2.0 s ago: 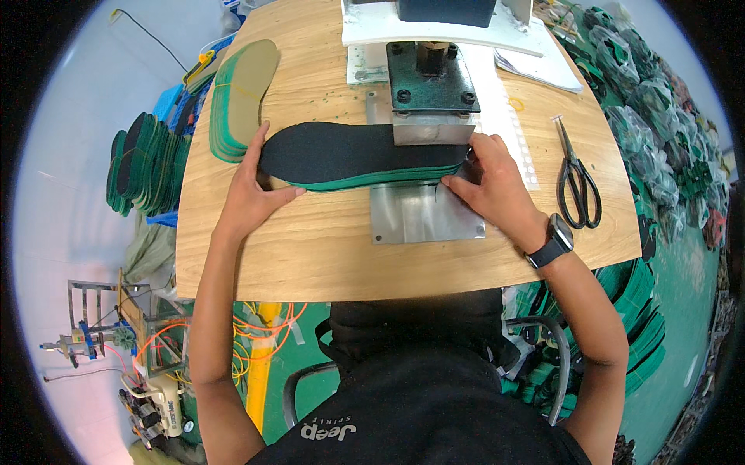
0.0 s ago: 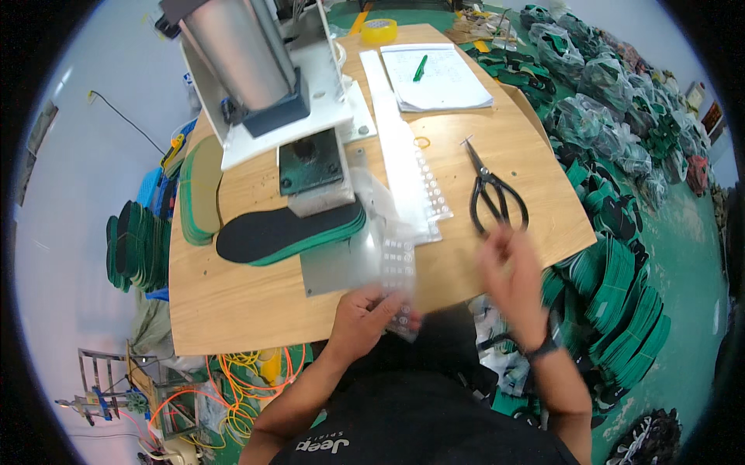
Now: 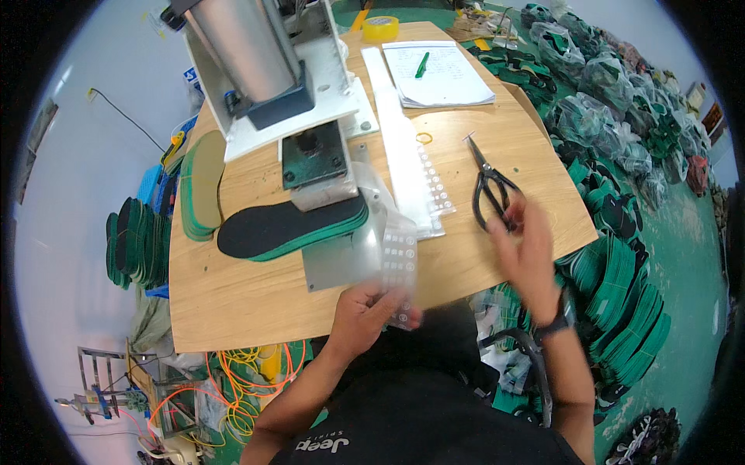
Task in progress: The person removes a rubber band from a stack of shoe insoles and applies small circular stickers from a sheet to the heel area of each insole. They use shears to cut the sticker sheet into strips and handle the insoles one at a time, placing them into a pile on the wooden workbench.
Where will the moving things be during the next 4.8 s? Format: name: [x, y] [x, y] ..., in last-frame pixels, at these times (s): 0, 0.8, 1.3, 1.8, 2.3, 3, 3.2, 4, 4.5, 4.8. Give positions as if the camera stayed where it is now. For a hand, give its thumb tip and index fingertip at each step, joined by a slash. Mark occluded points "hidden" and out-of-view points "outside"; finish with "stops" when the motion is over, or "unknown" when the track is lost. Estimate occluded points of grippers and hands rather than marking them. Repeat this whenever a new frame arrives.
black shears: [490, 185] [456, 266] [463, 351] [464, 355] [523, 232] [500, 172] stops
clear sticker strip: [398, 263] [403, 310] [379, 313] [399, 328] [423, 330] [355, 340] [342, 332] [361, 259] stops
left hand: [400, 290]/[409, 288] [397, 337]/[405, 322] [382, 317]/[394, 323] [410, 328]/[415, 335] [426, 344]/[423, 336] [345, 328]/[362, 314] [329, 310]/[349, 297] [307, 248]/[296, 201] [309, 246]/[296, 200] [306, 242]/[293, 208]
right hand: [472, 250]/[484, 235] [429, 292]/[428, 266] [449, 396]/[444, 322] [452, 394]/[443, 338] [515, 244]/[522, 217] [361, 350]/[355, 336] [344, 335]/[346, 333] [359, 233]/[358, 244] stops

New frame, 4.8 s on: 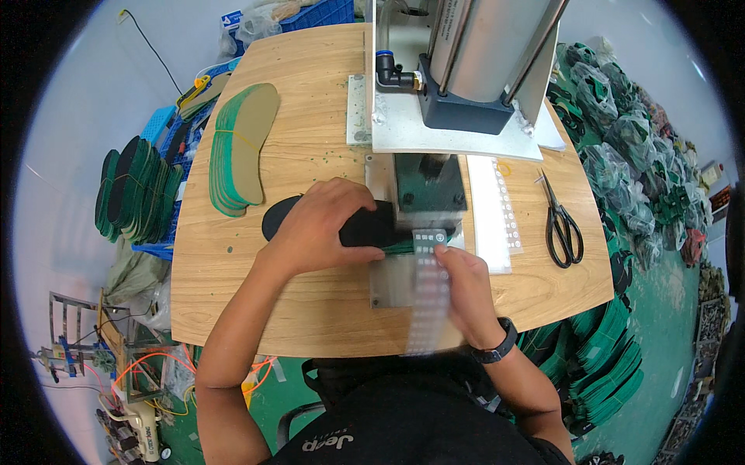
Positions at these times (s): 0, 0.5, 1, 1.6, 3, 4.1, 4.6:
stack of black and green insoles: [363, 227] [359, 227] [364, 227] [364, 226] [346, 223] [356, 215] [335, 203]
clear sticker strip: [428, 287] [436, 284] [431, 286] [470, 295] [436, 283] [454, 289] [430, 286]
left hand: [375, 252]/[366, 208] [327, 221]/[328, 215] [339, 229]/[342, 215] [349, 232]/[351, 202] [332, 216]/[349, 191] [347, 228]/[348, 207] [332, 215]/[347, 186]
right hand: [436, 253]/[427, 261] [444, 263]/[432, 270] [435, 248]/[430, 260] [483, 254]/[471, 253] [442, 250]/[436, 254] [465, 251]/[458, 253] [431, 247]/[430, 260]

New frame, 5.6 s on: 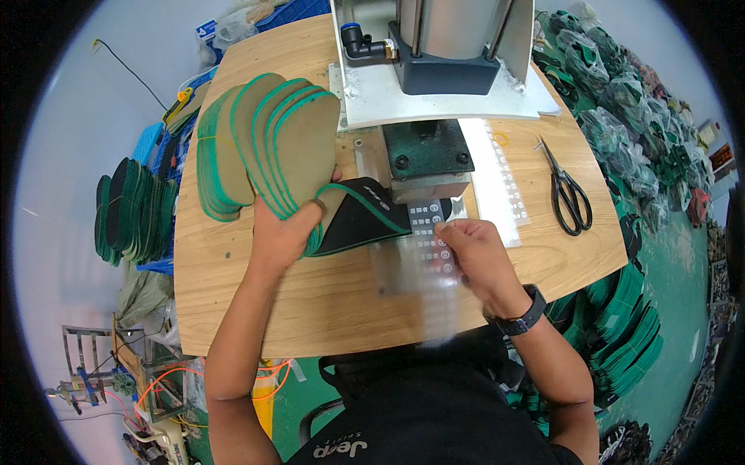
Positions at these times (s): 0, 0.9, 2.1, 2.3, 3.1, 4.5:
stack of black and green insoles: [319, 186] [353, 191] [342, 195] [337, 183] [356, 186] [299, 176]
clear sticker strip: [435, 265] [461, 277] [454, 276] [438, 278] [431, 281] [433, 282]
left hand: [317, 204]/[330, 173] [357, 229]/[351, 200] [357, 241]/[350, 193] [339, 224]/[335, 201] [348, 231]/[326, 173] [314, 218]/[301, 194]
right hand: [438, 228]/[437, 248] [483, 218]/[477, 232] [473, 225]/[465, 245] [455, 226]/[451, 247] [436, 232]/[433, 250] [433, 231]/[436, 257]

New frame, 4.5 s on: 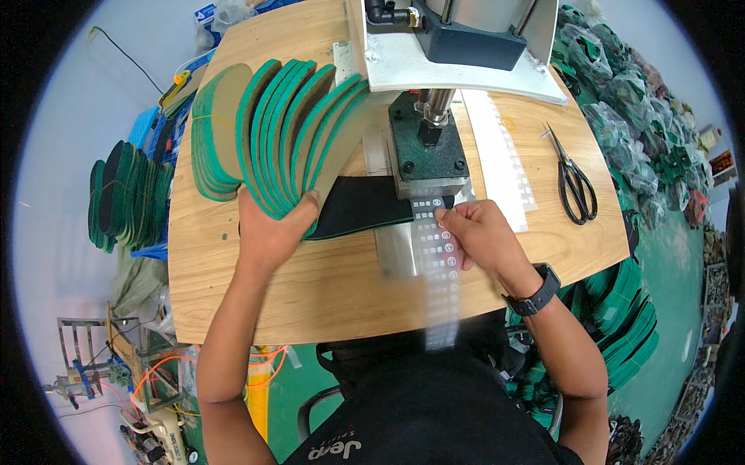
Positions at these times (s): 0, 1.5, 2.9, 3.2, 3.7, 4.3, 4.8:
stack of black and green insoles: [300, 151] [304, 145] [313, 161] [351, 212] [362, 211] [359, 195] [322, 152]
clear sticker strip: [439, 265] [431, 265] [434, 265] [506, 265] stops
left hand: [316, 196]/[302, 171] [307, 187]/[298, 170] [309, 213]/[299, 184] [312, 241]/[298, 163] [345, 268]/[306, 166] [335, 224]/[298, 168] [328, 185]/[305, 169]
right hand: [438, 212]/[442, 239] [432, 213]/[441, 243] [447, 225]/[443, 237] [545, 188]/[548, 171] [494, 259]/[495, 234] [390, 302]/[391, 268] [471, 308]/[478, 275]

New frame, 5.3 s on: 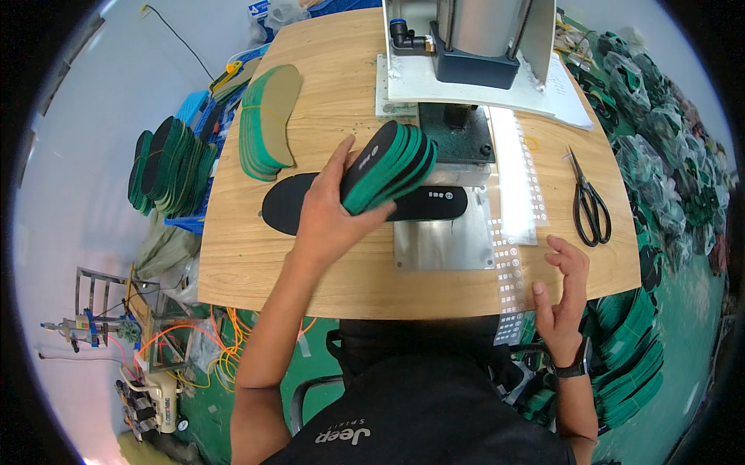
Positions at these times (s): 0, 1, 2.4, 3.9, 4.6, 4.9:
stack of black and green insoles: [382, 170] [317, 260] [616, 205] stops
stack of green insoles with tan undersides: [268, 121] [268, 121] [208, 176] [432, 366] [328, 249] [362, 290]
clear sticker strip: [509, 273] [509, 273] [524, 262] [581, 209] stops
left hand: [388, 208]/[351, 141] [279, 303]/[249, 238] [199, 205]/[215, 182] [382, 386]/[415, 324] [311, 257]/[320, 207] [324, 299]/[325, 238]
right hand: [539, 278]/[550, 252] [327, 279]/[315, 244] [531, 229]/[537, 193] [667, 372]/[690, 299] [370, 373]/[357, 284] [368, 302]/[365, 251]

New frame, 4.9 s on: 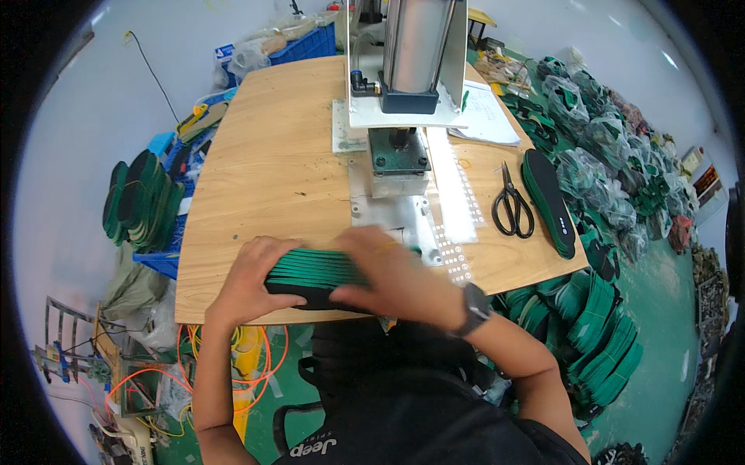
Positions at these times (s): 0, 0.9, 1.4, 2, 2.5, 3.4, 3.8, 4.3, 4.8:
stack of green insoles with tan undersides: [338, 277] [378, 276] [363, 267] [355, 268] [355, 263] [353, 272] [352, 263] [359, 271] [355, 273]
yellow rubber band: hidden [480, 250] [458, 225] [445, 244] [453, 240] [451, 248] [452, 247] [464, 251] [460, 252]
left hand: [300, 304]/[300, 246] [315, 313]/[323, 256] [319, 298]/[308, 251] [312, 289]/[290, 247] [307, 291]/[281, 247] [303, 296]/[283, 241] [298, 286]/[285, 246] [299, 299]/[278, 236] [300, 316]/[286, 245]
right hand: [341, 293]/[337, 248] [438, 255]/[449, 201] [422, 276]/[423, 237] [405, 281]/[415, 211] [406, 271]/[414, 217] [414, 280]/[412, 220] [420, 270]/[415, 228] [429, 283]/[432, 234] [431, 293]/[432, 244]

